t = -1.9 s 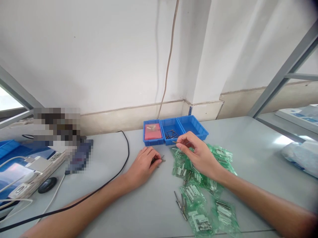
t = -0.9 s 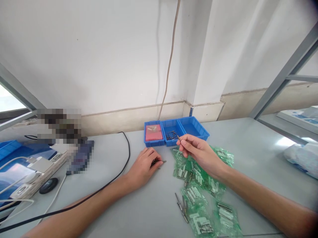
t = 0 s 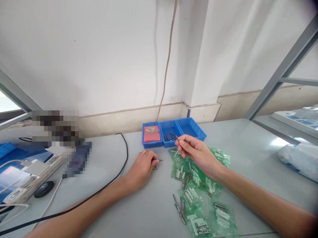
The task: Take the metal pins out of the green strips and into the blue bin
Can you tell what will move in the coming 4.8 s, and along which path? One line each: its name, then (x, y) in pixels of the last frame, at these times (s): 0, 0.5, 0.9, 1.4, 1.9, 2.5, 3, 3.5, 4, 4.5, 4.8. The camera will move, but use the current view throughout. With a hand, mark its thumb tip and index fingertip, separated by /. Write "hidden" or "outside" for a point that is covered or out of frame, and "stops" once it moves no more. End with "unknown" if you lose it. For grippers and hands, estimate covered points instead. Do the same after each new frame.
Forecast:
metal pin: (177, 138) (177, 138) (177, 138) (176, 138) (179, 138) (178, 139) (178, 138) (173, 144) (179, 138) (177, 140) (175, 143)

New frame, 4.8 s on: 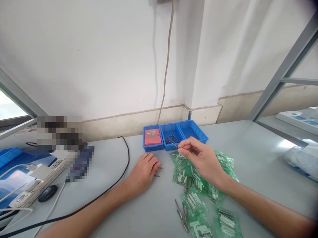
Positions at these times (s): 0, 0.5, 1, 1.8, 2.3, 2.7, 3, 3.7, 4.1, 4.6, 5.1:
metal pin: (176, 146) (179, 142) (177, 144) (181, 141) (175, 149) (176, 146) (180, 141) (179, 139) hidden hidden hidden
metal pin: (161, 168) (161, 166) (160, 165) (161, 166) (160, 167) (161, 167) (160, 169) (161, 168) (161, 168) (164, 164) (171, 157)
left hand: (159, 163)/(157, 169) (158, 162)/(156, 168) (157, 162)/(156, 168) (157, 162)/(157, 166) (157, 162)/(159, 166) (159, 162)/(160, 166) (159, 163)/(159, 167) (159, 163)/(161, 166) (160, 164)/(161, 167) (162, 164)/(167, 166) (161, 164)/(165, 165)
right hand: (179, 147)/(180, 149) (182, 143)/(179, 149) (179, 146)/(180, 148) (183, 143)/(182, 150) (179, 149)/(179, 152) (179, 146)/(178, 151) (182, 141)/(182, 149) (182, 142)/(182, 142) (178, 147)/(176, 140) (169, 184)/(160, 179) (175, 158)/(172, 159)

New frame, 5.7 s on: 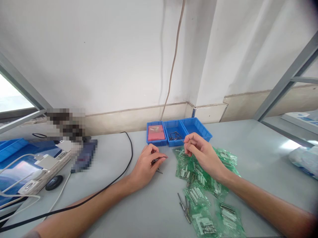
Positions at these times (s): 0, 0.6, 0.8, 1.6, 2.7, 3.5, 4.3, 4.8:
left hand: (164, 158)/(168, 158) (165, 158)/(167, 159) (166, 159)/(167, 161) (164, 159)/(166, 160) (163, 158)/(164, 159) (162, 156)/(163, 158) (163, 154)/(162, 159) (161, 154)/(162, 156)
right hand: (185, 143)/(186, 144) (183, 141)/(186, 145) (184, 140)/(186, 144) (186, 137)/(188, 152) (186, 136)/(188, 148) (185, 139)/(184, 143) (183, 140)/(185, 146) (185, 138)/(185, 145)

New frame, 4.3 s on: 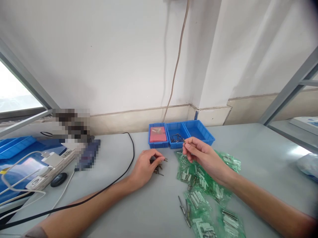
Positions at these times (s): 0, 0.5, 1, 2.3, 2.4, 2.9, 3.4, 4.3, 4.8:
metal pin: (184, 141) (185, 140) (187, 138) (187, 140) (187, 139) (184, 143) (185, 142) (180, 149) (180, 146)
left hand: (164, 157)/(163, 161) (162, 156)/(163, 158) (162, 157)/(163, 159) (163, 156)/(157, 166) (164, 156)/(156, 168) (163, 156)/(161, 162) (163, 156)/(161, 163) (169, 163)/(166, 168) (171, 167)/(168, 169)
right hand: (185, 142)/(186, 149) (186, 141)/(187, 148) (189, 139)/(188, 145) (188, 139)/(189, 148) (188, 140)/(188, 148) (186, 142)/(186, 152) (185, 143)/(186, 147) (182, 150)/(182, 154) (181, 148)/(183, 150)

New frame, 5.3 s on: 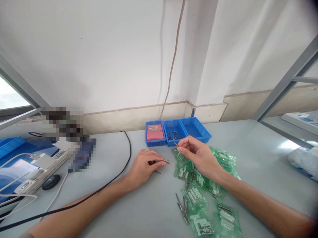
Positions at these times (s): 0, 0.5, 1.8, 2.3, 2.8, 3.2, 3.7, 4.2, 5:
metal pin: (176, 145) (176, 144) (178, 146) (180, 142) (176, 146) (176, 148) (173, 151) (178, 137) hidden
metal pin: (166, 162) (163, 153) (159, 159) (161, 156) (162, 155) (161, 153) (161, 154) (163, 154) (167, 165)
left hand: (167, 162)/(165, 164) (160, 155)/(159, 163) (158, 151)/(155, 164) (158, 151)/(154, 163) (159, 151)/(156, 162) (158, 151)/(157, 161) (158, 151)/(158, 161) (158, 152)/(158, 161) (165, 163)/(164, 168)
right hand: (178, 146)/(179, 147) (179, 145)/(177, 150) (180, 146)/(182, 148) (181, 143)/(182, 152) (180, 148)/(180, 149) (179, 149)/(181, 151) (176, 152)/(177, 155) (184, 138)/(182, 141) (171, 168)/(170, 168)

